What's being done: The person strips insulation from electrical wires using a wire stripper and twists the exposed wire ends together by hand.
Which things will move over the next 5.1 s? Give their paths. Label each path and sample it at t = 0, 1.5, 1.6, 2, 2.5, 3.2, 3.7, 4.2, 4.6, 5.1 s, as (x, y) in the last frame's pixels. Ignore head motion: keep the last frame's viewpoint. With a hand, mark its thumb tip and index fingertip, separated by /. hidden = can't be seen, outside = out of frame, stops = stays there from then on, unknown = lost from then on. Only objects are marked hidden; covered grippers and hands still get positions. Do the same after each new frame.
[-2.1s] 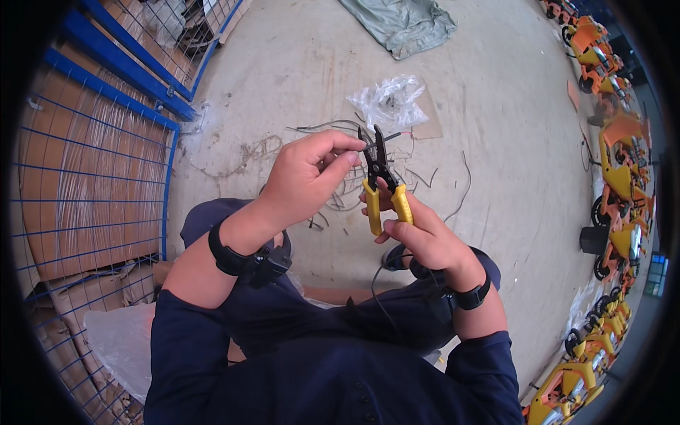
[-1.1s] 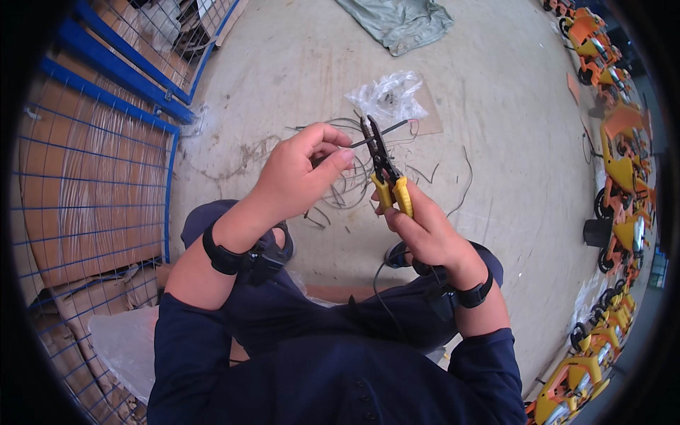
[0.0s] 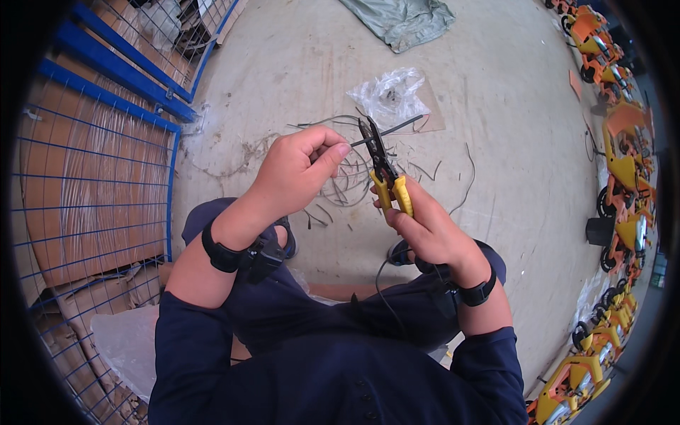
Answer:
yellow-handled wire stripper: (384, 167) (382, 173) (382, 173) (380, 175) (382, 173) (373, 182) stops
black cable with red inner wire: (363, 141) (365, 145) (365, 146) (369, 150) (365, 151) (374, 152) (376, 153) (379, 156) (379, 152) (376, 143)
left hand: (343, 150)/(341, 152) (345, 156)/(343, 157) (345, 156)/(342, 157) (346, 162)/(346, 161) (347, 161)/(348, 160) (351, 163)/(346, 160) (354, 165)/(349, 166) (354, 164)/(347, 173) (350, 161)/(345, 171) (348, 155)/(344, 166)
right hand: (392, 216)/(380, 178) (384, 207)/(380, 172) (384, 205)/(379, 171) (376, 206)/(372, 192) (373, 196)/(377, 197) (365, 205)/(367, 206) (366, 213)/(360, 214) stops

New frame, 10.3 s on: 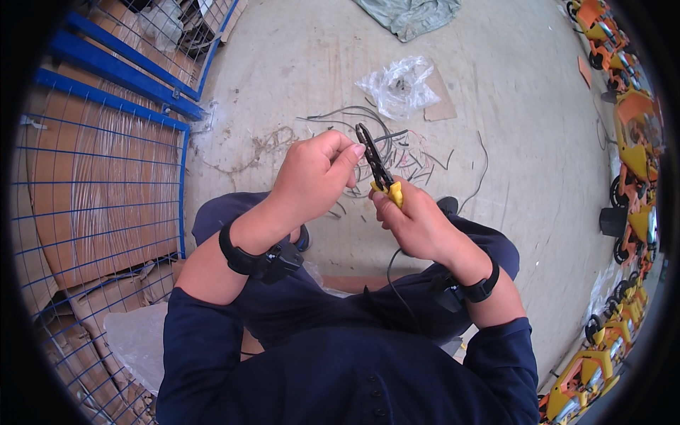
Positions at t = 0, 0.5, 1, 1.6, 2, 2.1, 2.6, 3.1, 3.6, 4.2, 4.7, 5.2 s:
black cable with red inner wire: (381, 138) (380, 135) (380, 135) (382, 125) (366, 121) (370, 126) (360, 137) (390, 172) (379, 187) (377, 161) (373, 168) (374, 179)
left hand: (357, 150)/(353, 161) (356, 147)/(354, 152) (353, 144)/(356, 160) (351, 135)/(360, 153) (341, 134)/(346, 139) (342, 139)/(345, 142) (336, 151)/(336, 152) (373, 172)/(375, 172) (367, 180)/(371, 191) (366, 158)/(369, 152) (361, 175)/(367, 165) (361, 175)/(366, 164)
right hand: (375, 196)/(381, 199) (374, 192)/(385, 191) (373, 198)/(366, 175) (376, 200)/(373, 174) (362, 179)/(375, 190) (367, 178)/(381, 182) (360, 189)/(368, 183) (404, 177)/(402, 162) (388, 185)/(382, 186) (373, 172)/(371, 169) (372, 177)/(370, 173) (388, 188)/(376, 216)

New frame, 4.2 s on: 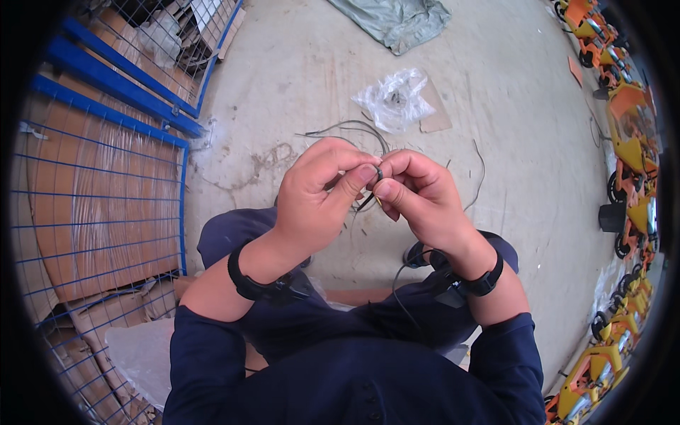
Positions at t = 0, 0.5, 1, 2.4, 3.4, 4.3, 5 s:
black cable with red inner wire: (378, 173) (375, 181) (377, 191) (378, 196) (381, 201) (341, 227) (291, 180)
left hand: (368, 171)/(371, 165) (364, 187)/(370, 178) (364, 188)/(369, 177) (360, 200)/(364, 193) (367, 200)/(362, 207) (327, 231)/(325, 223) (282, 179)/(275, 177)
right hand: (376, 184)/(373, 181) (375, 189)/(372, 185) (391, 199)/(380, 226) (391, 191)/(392, 216) (402, 203)/(398, 192) (434, 232)/(429, 222) (493, 205)/(492, 202)

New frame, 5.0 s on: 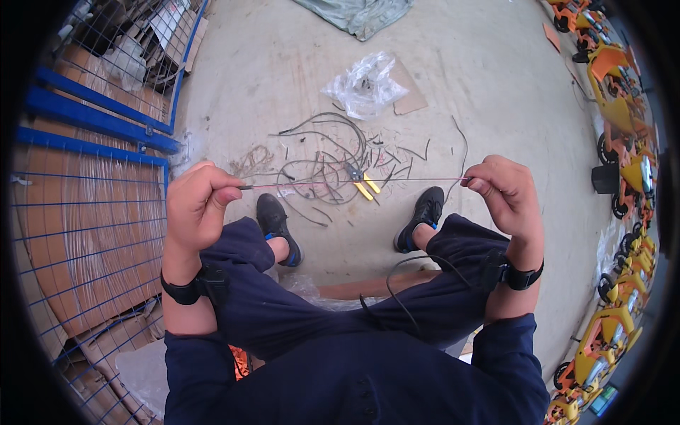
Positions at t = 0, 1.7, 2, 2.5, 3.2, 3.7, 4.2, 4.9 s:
yellow-handled wire stripper: (359, 178) (359, 178) (359, 178) (357, 177) (239, 210) (219, 194) (227, 193) (251, 190)
black cable with red inner wire: (248, 187) (260, 136) (251, 136) (253, 142) (305, 146) (305, 155) (313, 162) (317, 165)
left hand: (241, 187)/(235, 186) (255, 165)/(265, 166) (237, 162)/(246, 164) (234, 165)/(244, 165) (284, 169)/(294, 169) (290, 176)/(298, 177) (296, 181)/(303, 182) (300, 184)/(300, 186)
right hand: (470, 182)/(467, 179) (376, 110)/(382, 105) (365, 191)/(377, 177) (361, 194)/(368, 184) (386, 229)/(347, 199) (365, 236)/(334, 198) (363, 233)/(332, 201) (356, 234)/(332, 209)

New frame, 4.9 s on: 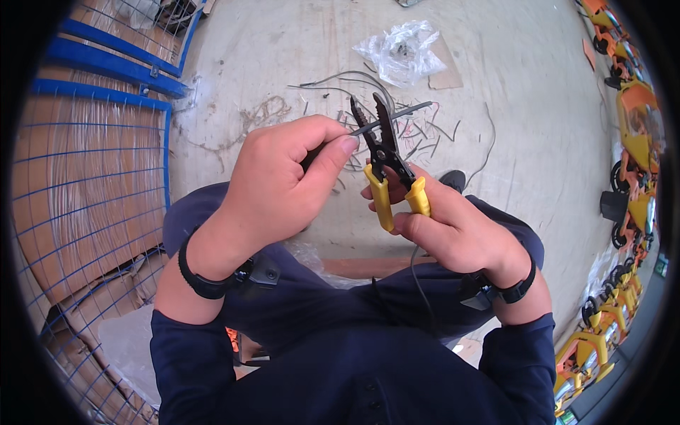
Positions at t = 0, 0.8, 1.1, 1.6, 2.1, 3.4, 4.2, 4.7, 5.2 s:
yellow-handled wire stripper: (387, 159) (383, 166) (387, 167) (390, 171) (407, 172) (412, 167) (397, 167) (408, 165) (407, 166)
black cable with red inner wire: (371, 125) (367, 130) (368, 131) (373, 127) (377, 126) (372, 125) (384, 132) stops
right hand: (403, 219)/(375, 183) (398, 222)/(376, 176) (401, 221)/(381, 168) (401, 219)/(385, 169) (394, 207)/(391, 167) (378, 193)/(387, 190) (374, 204)/(370, 201) stops

